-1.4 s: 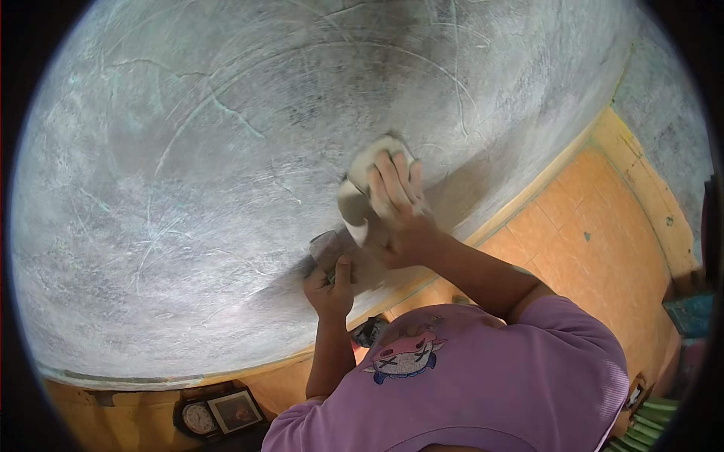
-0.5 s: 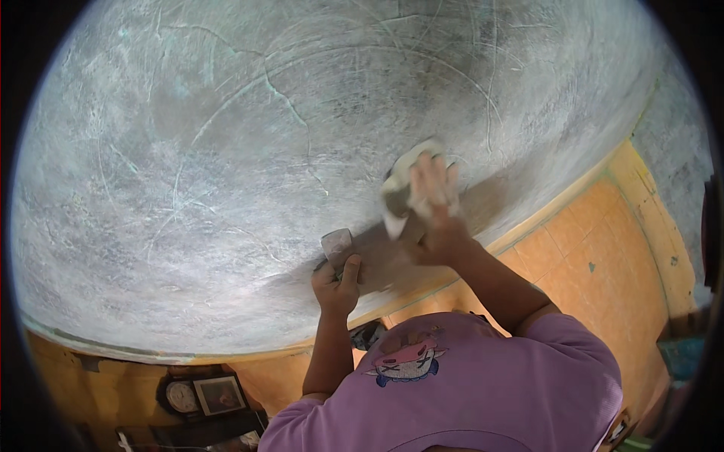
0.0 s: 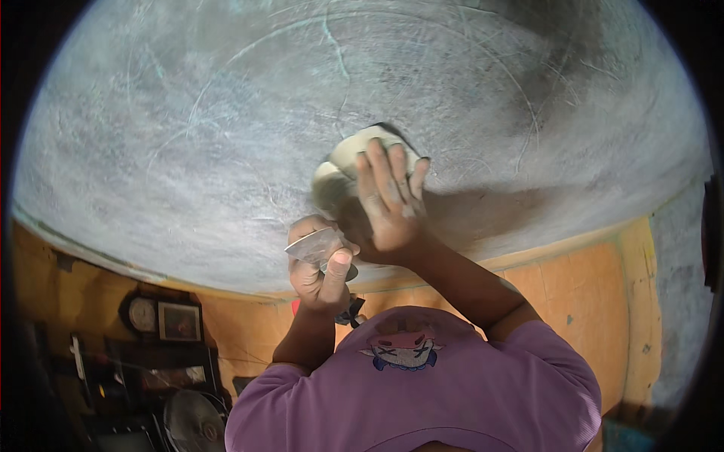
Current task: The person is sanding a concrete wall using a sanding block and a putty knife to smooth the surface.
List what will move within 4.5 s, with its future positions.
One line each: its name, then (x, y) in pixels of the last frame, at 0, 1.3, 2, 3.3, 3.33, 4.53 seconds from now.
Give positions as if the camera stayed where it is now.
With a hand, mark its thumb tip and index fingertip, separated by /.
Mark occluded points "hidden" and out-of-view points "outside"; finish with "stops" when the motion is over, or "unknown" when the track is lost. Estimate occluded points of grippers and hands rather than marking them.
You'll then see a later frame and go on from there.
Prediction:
folded cream sandpaper sheet: (364, 164) (306, 210) (290, 217) (235, 239) (232, 238) (211, 241)
green-handled putty knife: (324, 253) (299, 244) (318, 241) (294, 251) (292, 252) (280, 257)
left hand: (343, 251)/(344, 248) (307, 242)/(311, 228) (274, 273)/(277, 223) (256, 234)/(220, 245) (256, 231)/(218, 244) (231, 234)/(201, 246)
right hand: (354, 214)/(358, 162) (322, 253)/(308, 224) (317, 259)/(310, 231) (301, 263)/(303, 251) (300, 264)/(301, 252) (285, 271)/(287, 263)

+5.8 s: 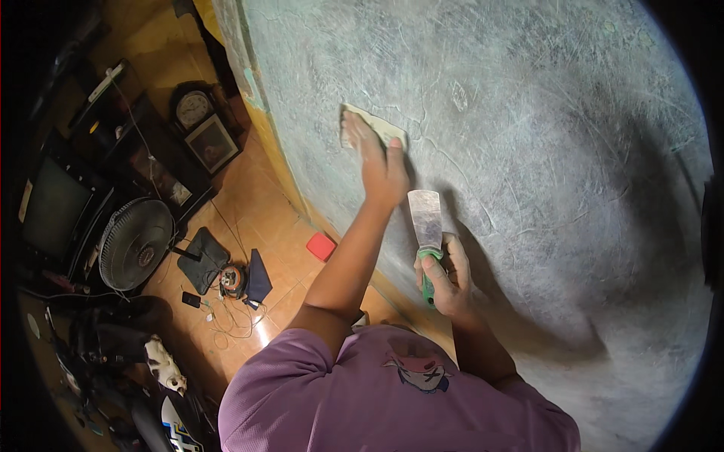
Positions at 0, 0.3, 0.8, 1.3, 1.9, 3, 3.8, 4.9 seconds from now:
folded cream sandpaper sheet: (372, 128) (365, 153) (363, 155) (338, 128) (336, 110) (313, 127) (319, 148) (313, 168)
green-handled putty knife: (429, 243) (428, 242) (420, 250) (377, 211) (343, 180) (332, 179) (344, 192) (324, 204)
left hand: (398, 145)/(353, 118) (393, 165)/(354, 140) (384, 165)/(347, 142) (362, 141)/(327, 116) (360, 131)/(319, 101) (333, 134)/(304, 117) (331, 154)/(307, 140) (319, 166)/(304, 166)
right hand: (423, 258)/(425, 250) (426, 260)/(425, 247) (422, 264)/(418, 253) (374, 225)/(375, 214) (336, 191)/(343, 184) (325, 187)/(332, 185) (338, 200)/(342, 198) (317, 208)/(325, 210)

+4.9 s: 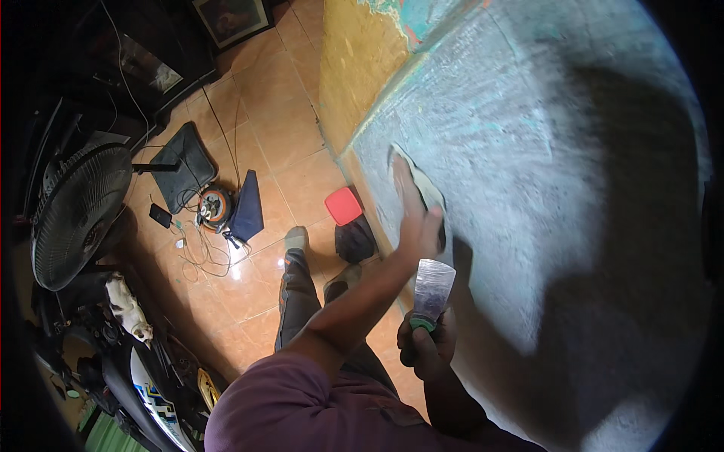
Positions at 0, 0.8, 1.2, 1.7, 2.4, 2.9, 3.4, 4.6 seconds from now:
folded cream sandpaper sheet: (420, 190) (420, 189) (417, 182) (415, 186) (429, 154) (436, 173) (442, 192) hidden
green-handled putty knife: (427, 310) (412, 270) (410, 262) (401, 262) (397, 281) (421, 305) (421, 307) hidden
left hand: (438, 204)/(397, 161) (429, 204)/(393, 167) (429, 193)/(392, 154) (426, 183)/(391, 146) (453, 190)/(407, 137) unknown
right hand: (418, 330)/(420, 311) (404, 290)/(404, 273) (398, 284)/(400, 263) (389, 287)/(393, 260) (379, 308)/(386, 279) (407, 331)/(412, 298) (410, 331)/(413, 302) outside

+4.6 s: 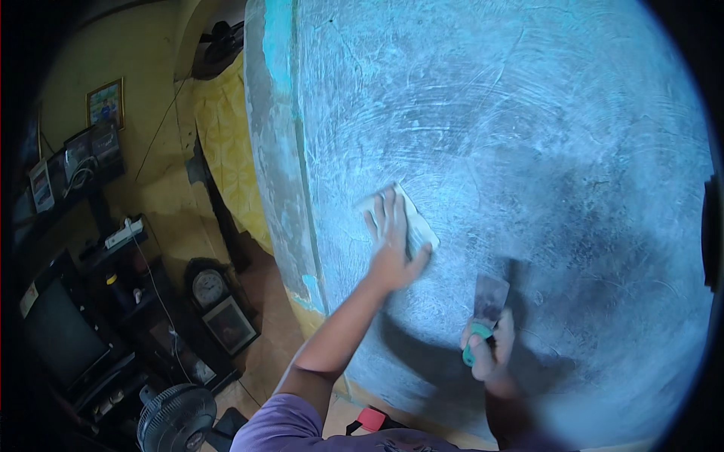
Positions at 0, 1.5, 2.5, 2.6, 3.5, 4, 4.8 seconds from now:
folded cream sandpaper sheet: (405, 221) (302, 112) (294, 89) (294, 89) (288, 80) (289, 82) (293, 88)
green-handled putty knife: (484, 319) (347, 181) (309, 77) (308, 77) (306, 82) (297, 74) (300, 70)
left hand: (426, 244)/(394, 197) (302, 114)/(303, 105) (303, 95)/(285, 67) (302, 96)/(285, 68) (314, 93)/(283, 65) (318, 92)/(284, 63) (316, 96)/(282, 69)
right hand: (474, 336)/(481, 317) (365, 201)/(356, 177) (320, 87)/(307, 63) (317, 87)/(307, 63) (314, 96)/(315, 73) (308, 89)/(302, 64) (307, 87)/(309, 59)

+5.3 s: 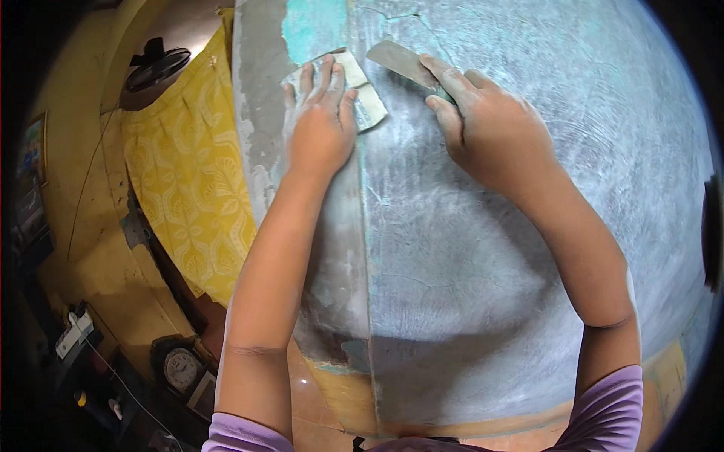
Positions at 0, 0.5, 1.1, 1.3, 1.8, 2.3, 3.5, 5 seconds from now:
folded cream sandpaper sheet: (344, 93) (486, 44) (537, 62) (536, 60) (531, 68) (553, 97) (611, 196) (638, 263)
green-handled putty knife: (421, 75) (530, 44) (512, 60) (511, 74) (513, 79) (498, 83) (604, 155) (624, 251)
left hand: (356, 93)/(343, 65) (522, 77)/(516, 44) (518, 52)/(525, 59) (512, 45)/(523, 60) (507, 43)/(516, 52) (490, 48)/(513, 69) (613, 163)/(607, 138) (617, 259)/(621, 243)
right hand: (445, 104)/(437, 66) (544, 78)/(539, 43) (525, 97)/(519, 65) (535, 82)/(520, 56) (532, 74)/(525, 53) (555, 91)/(562, 62) (612, 203)/(619, 172) (620, 270)/(637, 259)

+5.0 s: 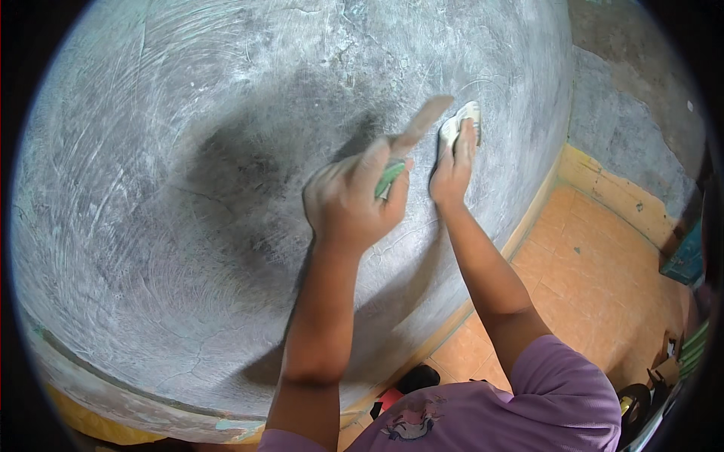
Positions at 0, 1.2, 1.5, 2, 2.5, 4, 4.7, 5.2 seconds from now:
folded cream sandpaper sheet: (459, 128) (487, 141) (483, 169) (486, 175) (484, 153) (479, 164) (486, 135) (480, 150)
green-handled putty knife: (403, 147) (453, 206) (451, 215) (443, 228) (443, 230) (445, 221) stops
left hand: (397, 164)/(387, 139) (462, 215)/(453, 202) (458, 223)/(453, 215) (451, 237)/(450, 227) (448, 243)/(450, 230) (450, 239)/(450, 223) stops
right hand: (435, 153)/(456, 122) (476, 163)/(492, 135) (473, 191)/(486, 158) (476, 194)/(492, 163) (476, 165)/(494, 145) (474, 173)/(488, 149) (482, 150)/(498, 130) (476, 163)/(491, 137)

